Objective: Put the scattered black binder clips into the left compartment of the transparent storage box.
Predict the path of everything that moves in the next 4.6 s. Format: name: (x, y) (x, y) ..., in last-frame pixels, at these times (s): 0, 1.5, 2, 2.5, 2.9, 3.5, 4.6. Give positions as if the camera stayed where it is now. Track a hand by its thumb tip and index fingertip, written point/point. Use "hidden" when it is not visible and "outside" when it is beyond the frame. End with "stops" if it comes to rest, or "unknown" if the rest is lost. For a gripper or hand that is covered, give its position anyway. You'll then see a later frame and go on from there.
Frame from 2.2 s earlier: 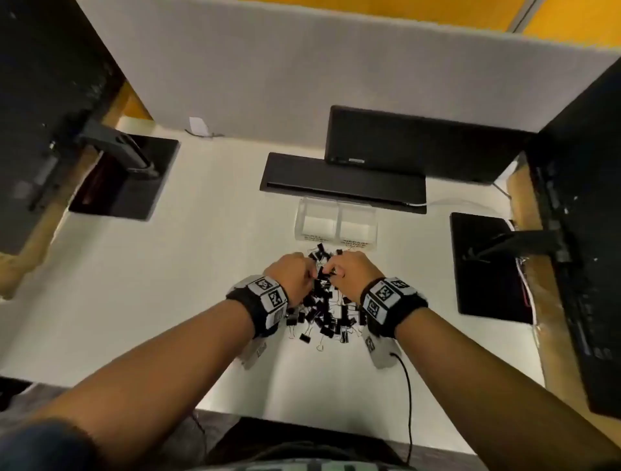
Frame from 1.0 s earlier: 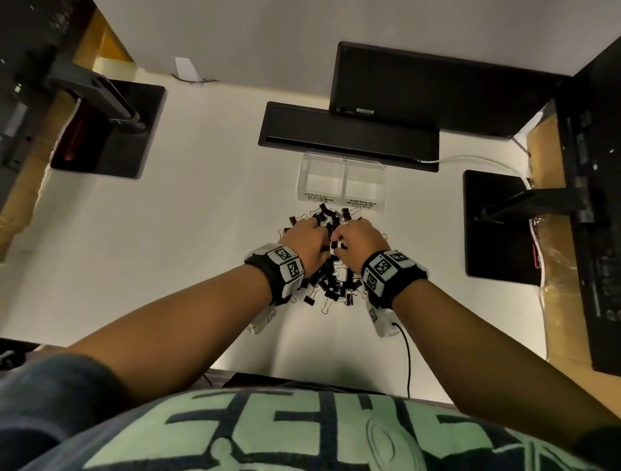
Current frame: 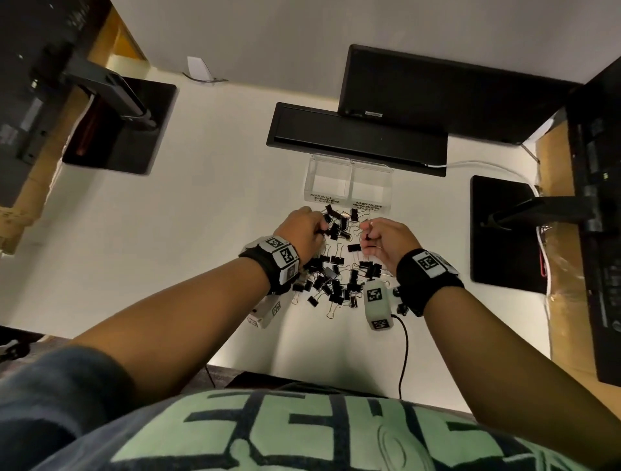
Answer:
black binder clip: hidden (354, 227) (337, 173) (337, 178) (338, 182) (339, 189) (339, 189)
black binder clip: hidden hidden hidden (323, 184) (334, 192) stops
left hand: (319, 234)/(324, 227) (325, 233)/(325, 224) (328, 240)/(327, 231) (334, 182)/(331, 180) (325, 202)/(328, 197) (323, 236)/(325, 231) (314, 211)/(313, 215)
right hand: (372, 236)/(358, 230) (356, 230)/(350, 224) (342, 171)/(333, 169) (359, 218)/(349, 221) (350, 251)/(347, 247) (356, 263)/(352, 252) (351, 221)/(335, 208)

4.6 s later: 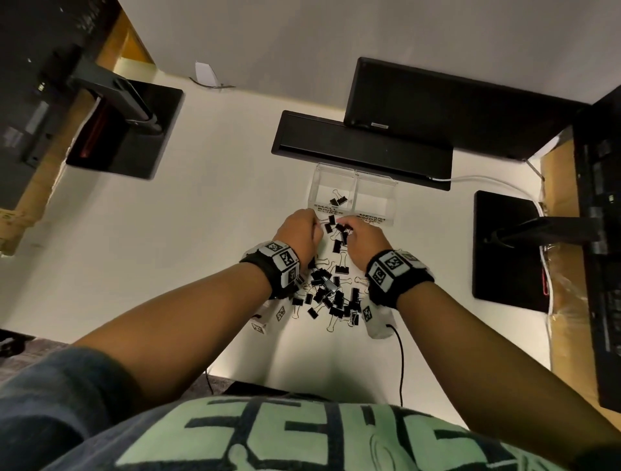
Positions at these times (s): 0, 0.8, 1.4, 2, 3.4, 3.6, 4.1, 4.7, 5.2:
black binder clip: hidden (353, 242) (354, 189) hidden hidden hidden hidden hidden hidden
black binder clip: hidden hidden (323, 238) (333, 184) (320, 189) (320, 189) (320, 189) hidden hidden
black binder clip: hidden hidden hidden hidden (341, 254) (348, 252) (355, 222) hidden hidden
left hand: (317, 222)/(316, 226) (329, 250)/(335, 228) (321, 242)/(324, 232) (331, 187)/(338, 177) (322, 225)/(324, 222) (298, 220)/(299, 230) (305, 274)/(310, 263) (315, 197)/(321, 191) (318, 194)/(325, 186)
right hand: (354, 233)/(339, 220) (346, 242)/(352, 239) (343, 188)/(339, 185) (377, 241)/(362, 235) (368, 234)/(360, 235) (332, 255)/(331, 253) (345, 223)/(340, 214) (354, 213)/(342, 209) (341, 253)/(346, 241)

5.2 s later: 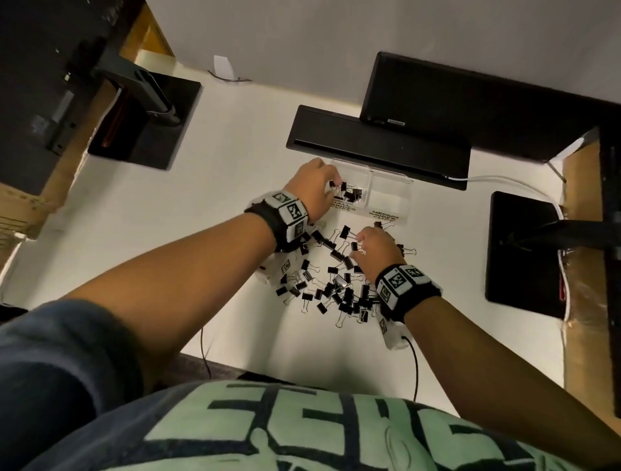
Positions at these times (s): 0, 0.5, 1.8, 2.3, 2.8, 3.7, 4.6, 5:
black binder clip: hidden hidden (314, 234) (317, 233) (345, 180) hidden hidden hidden
left hand: (332, 190)/(339, 181) (289, 246)/(291, 234) (293, 234)/(289, 236) (297, 256)/(295, 250) (289, 239)/(292, 237) (306, 202)/(315, 193) (275, 252)/(282, 252) (280, 269)/(280, 270)
right hand: (353, 250)/(358, 238) (368, 235)/(360, 240) (322, 234)/(321, 228) (319, 233)/(322, 230) (350, 179)/(348, 179) (348, 234)/(338, 226) (324, 231)/(319, 240) (313, 265)/(304, 258)

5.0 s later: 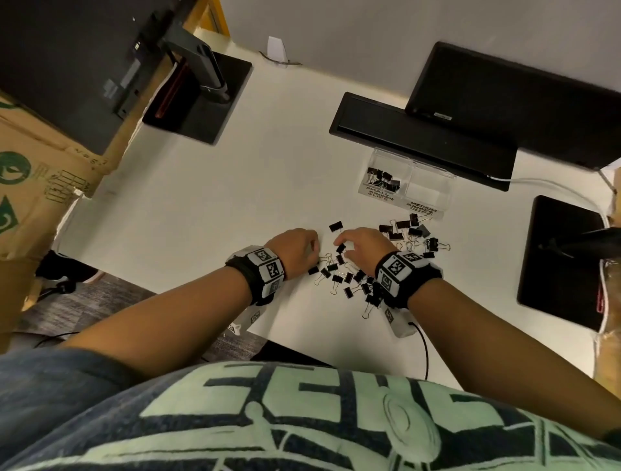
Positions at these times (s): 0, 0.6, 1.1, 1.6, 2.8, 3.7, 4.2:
black binder clip: (341, 249) (362, 241) (384, 205) (408, 166) hidden hidden hidden
black binder clip: hidden (322, 251) (363, 172) (374, 170) hidden hidden hidden
left hand: (315, 249)/(314, 250) (317, 251)/(321, 250) (364, 172)/(369, 174) (369, 170)/(380, 168) (329, 229)/(330, 241) (365, 208)/(361, 202) (390, 170)/(390, 157)
right hand: (347, 249)/(337, 241) (361, 240)/(361, 237) (390, 215)/(382, 211) (410, 171)/(405, 158) (382, 228)/(377, 227) (405, 182)/(392, 178) (378, 246)/(371, 243)

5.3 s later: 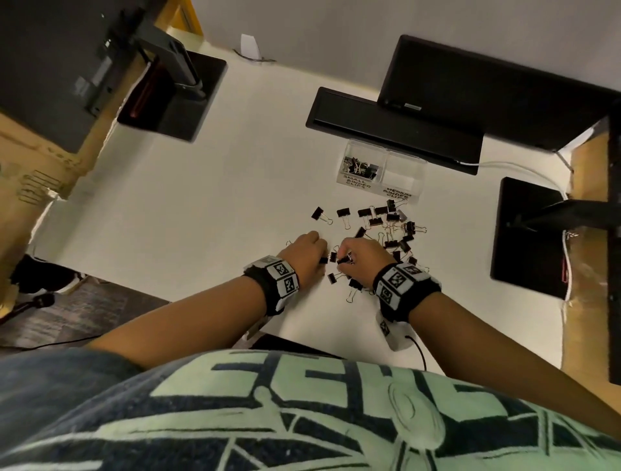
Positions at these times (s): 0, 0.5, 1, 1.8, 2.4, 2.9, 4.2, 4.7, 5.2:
black binder clip: (344, 259) (334, 252) hidden hidden hidden hidden hidden hidden hidden
black binder clip: (323, 260) (321, 256) (299, 230) hidden hidden hidden hidden hidden hidden
black binder clip: (332, 278) (332, 278) (332, 278) (335, 269) (389, 166) (375, 155) hidden hidden hidden
black binder clip: hidden hidden (318, 254) (318, 254) (318, 254) (318, 254) (318, 254) (334, 246) hidden
left hand: (321, 263)/(320, 256) (327, 256)/(313, 242) (300, 236)/(304, 228) (306, 263)/(313, 253) (304, 258)/(316, 247) (310, 251)/(320, 245) (342, 221)/(340, 222) (335, 246)/(332, 240) (300, 224)/(292, 222)
right hand: (340, 263)/(341, 258) (330, 252)/(336, 241) (350, 237)/(342, 239) (330, 272)/(333, 262) (368, 164)/(366, 164) (377, 160)/(363, 147) (348, 255)/(348, 247) (380, 231)/(368, 232) (357, 282)/(353, 275)

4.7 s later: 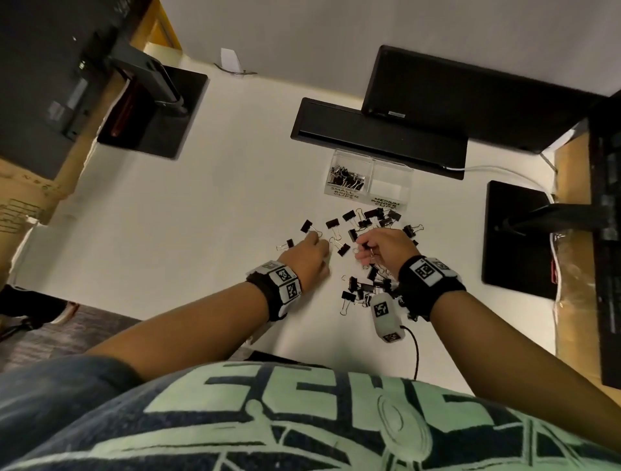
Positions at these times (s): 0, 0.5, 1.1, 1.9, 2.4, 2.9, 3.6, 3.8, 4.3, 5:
black binder clip: (353, 284) (352, 285) (368, 175) hidden hidden hidden hidden hidden hidden hidden
black binder clip: hidden hidden hidden hidden hidden (361, 253) (361, 253) (360, 252) (364, 221) hidden
left hand: (325, 260)/(322, 253) (289, 239)/(282, 237) (311, 231)/(299, 223) (355, 178)/(362, 166) (355, 258)/(354, 253) (307, 241)/(317, 240) (321, 254)/(330, 251) (322, 259)/(330, 251) (336, 256)/(337, 249) (343, 170)/(348, 169)
right hand: (369, 243)/(358, 245) (349, 295)/(345, 288) (367, 178)/(359, 169) (401, 277)/(388, 277) (395, 264)/(387, 258) (379, 252)/(373, 243) (373, 249)/(361, 249) (366, 253)/(353, 245) (368, 224)/(369, 219) (389, 216)/(374, 214)

